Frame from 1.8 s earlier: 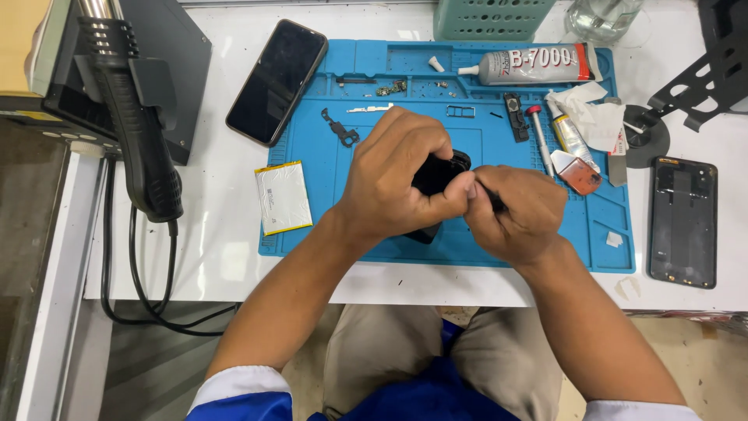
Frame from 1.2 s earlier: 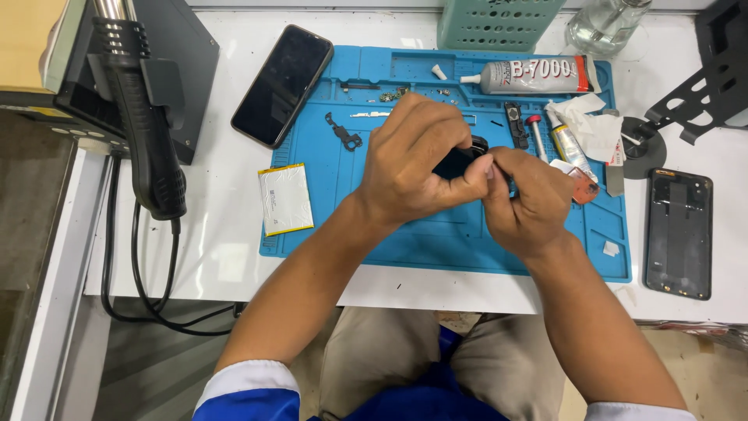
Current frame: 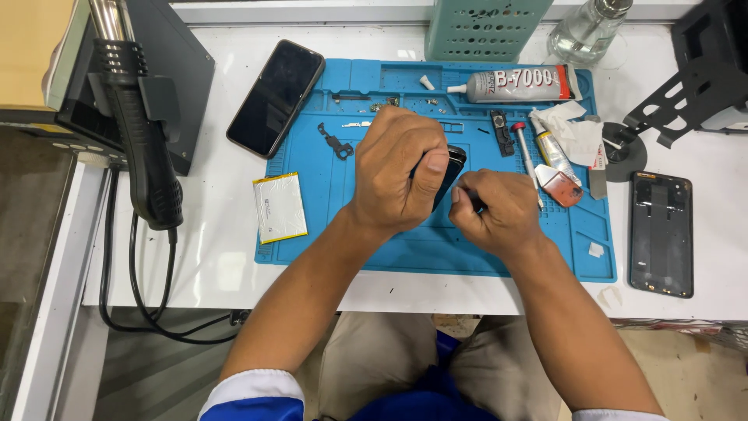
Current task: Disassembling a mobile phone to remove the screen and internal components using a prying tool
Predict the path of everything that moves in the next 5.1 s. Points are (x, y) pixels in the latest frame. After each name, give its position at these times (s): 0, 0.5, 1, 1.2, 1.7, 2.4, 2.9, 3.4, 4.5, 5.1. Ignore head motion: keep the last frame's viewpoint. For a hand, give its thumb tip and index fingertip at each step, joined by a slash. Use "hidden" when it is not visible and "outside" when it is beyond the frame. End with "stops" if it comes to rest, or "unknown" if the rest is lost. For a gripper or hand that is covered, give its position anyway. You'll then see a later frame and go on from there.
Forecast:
left hand: (442, 154)/(447, 158) (439, 156)/(446, 159) (465, 165)/(448, 156) (471, 166)/(449, 156) (485, 164)/(447, 157) (477, 158)/(447, 159) (473, 163)/(447, 169) (474, 167)/(451, 168) (469, 168)/(452, 171) (468, 170)/(456, 173)
right hand: (457, 184)/(457, 189) (457, 187)/(452, 189) (465, 183)/(458, 188) (465, 184)/(463, 191) (457, 188)/(464, 208) (462, 200)/(450, 192) (464, 204)/(452, 197) (461, 208)/(448, 194) (451, 216)/(453, 210) (449, 219)/(460, 219)

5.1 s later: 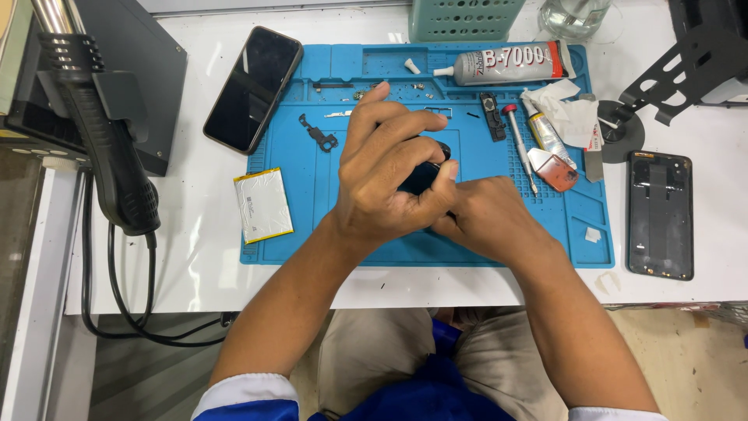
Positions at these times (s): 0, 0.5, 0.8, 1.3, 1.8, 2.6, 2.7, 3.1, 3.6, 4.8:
phone frame with circuit board: (424, 172) (416, 162) (418, 160) (409, 139) (389, 147) (369, 144) (370, 142) (368, 139) (383, 132) (403, 179)
phone screen with orange flex cable: (420, 178) (416, 170) (419, 169) (404, 151) (393, 143) hidden hidden hidden hidden (417, 170)
thin clear plastic prying tool: hidden hidden hidden (463, 197) (465, 185) (464, 178) (464, 176) (461, 170) (432, 199) (463, 191)
left hand: (451, 159)/(439, 162) (455, 155)/(438, 162) (452, 147)/(441, 159) (441, 160)/(432, 164) (390, 146)/(391, 146) (331, 105)/(346, 102) (331, 104)/(351, 95) (351, 120)/(337, 104) (406, 144)/(371, 94) (429, 185)/(396, 140)
right hand: (439, 209)/(451, 208) (444, 213)/(450, 210) (446, 214)/(454, 213) (464, 201)/(470, 210) (461, 186)/(464, 188) (459, 182)/(461, 186) (458, 180)/(460, 182) (458, 174)/(455, 172) (428, 207)/(417, 211) (466, 196)/(467, 199)

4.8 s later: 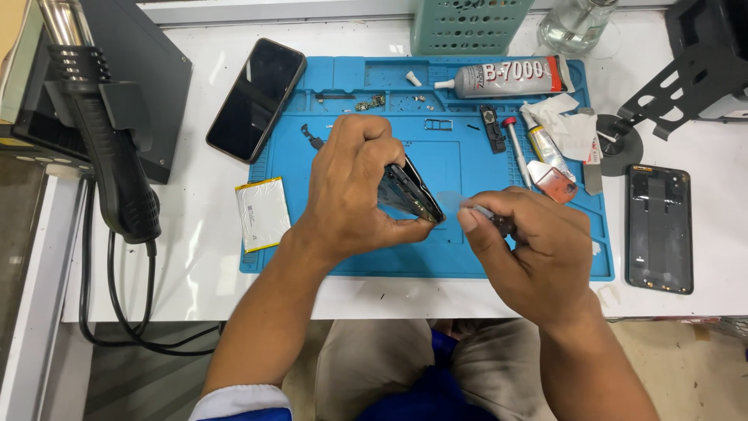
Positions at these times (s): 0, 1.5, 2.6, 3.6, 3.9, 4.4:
phone screen with orange flex cable: (418, 185) (425, 180) (426, 171) (410, 176) (413, 175) (407, 163)
thin clear plastic prying tool: (463, 206) (454, 215) (465, 209) (441, 207) (443, 207) (434, 214)
left hand: (430, 199)/(397, 155) (433, 196)/(400, 151) (428, 212)/(399, 149) (401, 152)/(377, 154) (402, 153)/(380, 153) (388, 152)/(385, 136)
right hand: (466, 211)/(467, 213) (461, 219)/(460, 222) (472, 209)/(470, 218) (448, 208)/(447, 212) (451, 209)/(446, 216) (440, 218)/(437, 221)

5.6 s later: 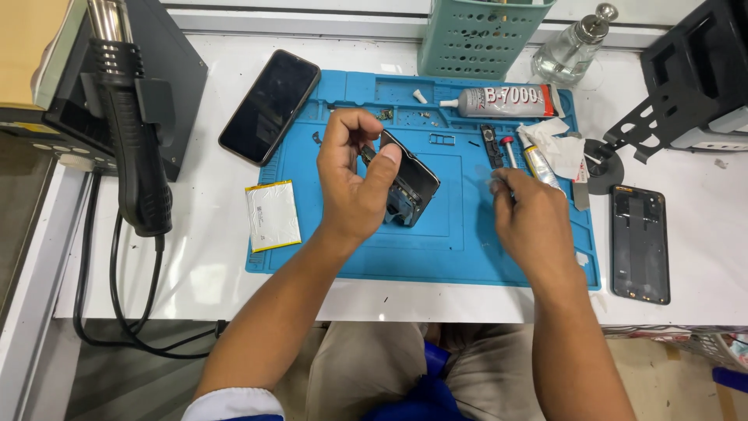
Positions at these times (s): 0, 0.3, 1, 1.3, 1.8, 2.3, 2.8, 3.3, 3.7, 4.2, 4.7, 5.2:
phone frame with circuit board: (395, 195) (389, 189) (367, 182) (400, 154) (428, 141) (419, 140) (416, 134) (420, 138) (419, 140) (428, 144) stops
phone screen with orange flex cable: (413, 173) (406, 168) (392, 179) (422, 157) (460, 141) (468, 143) (476, 145) (472, 149) stops
left hand: (393, 145)/(378, 130) (380, 134)/(368, 122) (370, 124)/(393, 116) (367, 131)/(407, 101) (437, 185)/(438, 118) (434, 186)/(429, 115) (435, 182)/(426, 112) (433, 185)/(430, 123) (433, 187)/(429, 120) (442, 201)/(435, 117) stops
right hand: (504, 184)/(496, 173) (492, 178)/(489, 171) (377, 230)/(387, 140) (397, 210)/(415, 144) (423, 190)/(444, 141) (434, 196)/(448, 141) (439, 195)/(448, 138) (427, 194)/(427, 154) (426, 195)/(429, 160) (430, 206)/(444, 154) (421, 208)/(441, 159) (422, 208)/(442, 164)

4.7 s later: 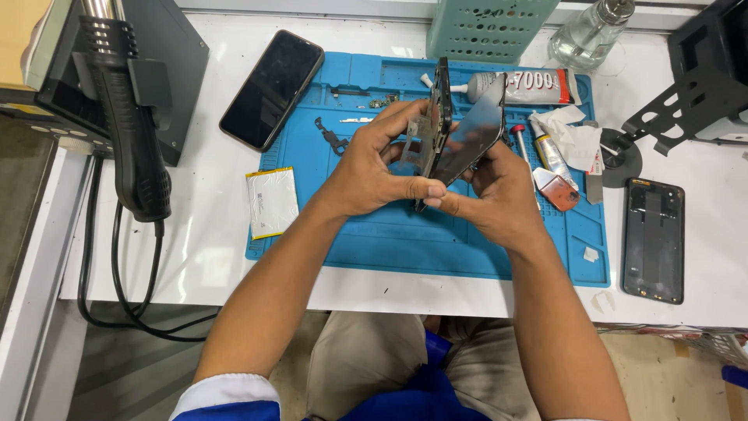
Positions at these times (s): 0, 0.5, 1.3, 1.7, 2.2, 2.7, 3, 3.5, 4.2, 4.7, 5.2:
phone frame with circuit board: (434, 131) (436, 133) (436, 131) (428, 129) (420, 136) (418, 138) (418, 140) (420, 145) (415, 144) (394, 122) (362, 90)
phone screen with orange flex cable: (473, 134) (475, 134) (477, 136) (480, 138) (484, 143) (484, 144) (484, 145) (476, 149) (470, 152) (489, 144) (529, 123)
left hand: (443, 194)/(438, 103) (448, 193)/(440, 105) (450, 190)/(441, 106) (447, 185)/(436, 101) (437, 186)/(437, 139) (432, 191)/(437, 145) (431, 194)/(437, 148) (427, 193)/(438, 144) (422, 193)/(437, 158) (400, 157)/(413, 129) (360, 101)/(385, 79)
right hand: (422, 199)/(445, 148) (423, 199)/(446, 154) (425, 194)/(445, 165) (428, 193)/(447, 156) (434, 194)/(440, 148) (436, 194)/(439, 153) (438, 196)/(438, 152) (442, 203)/(437, 161) (444, 203)/(437, 173) (465, 190)/(455, 157) (530, 142)/(489, 117)

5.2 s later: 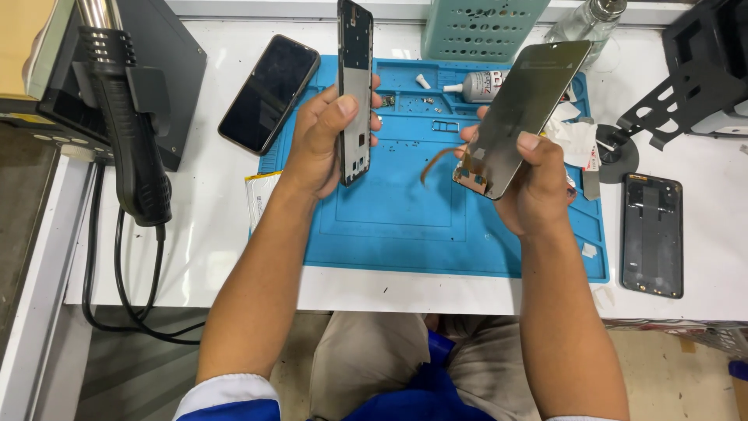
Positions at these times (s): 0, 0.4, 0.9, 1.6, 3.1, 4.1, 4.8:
phone frame with circuit board: (355, 91) (348, 87) (352, 89) (363, 95) (388, 116) (401, 128) (401, 129)
phone screen with orange flex cable: (521, 119) (483, 132) (478, 127) (477, 125) (656, 222) (624, 216) (616, 218)
left hand: (354, 101)/(378, 80) (357, 94)/(364, 75) (365, 94)/(366, 88) (380, 98)/(375, 85) (366, 105)/(424, 115) (370, 129)/(438, 123) (379, 128)/(439, 117)
right hand: (522, 138)/(483, 114) (508, 138)/(454, 123) (457, 202)/(447, 132) (440, 192)/(445, 154) (666, 268)/(697, 222) (640, 248)/(670, 223) (656, 256)/(682, 211)

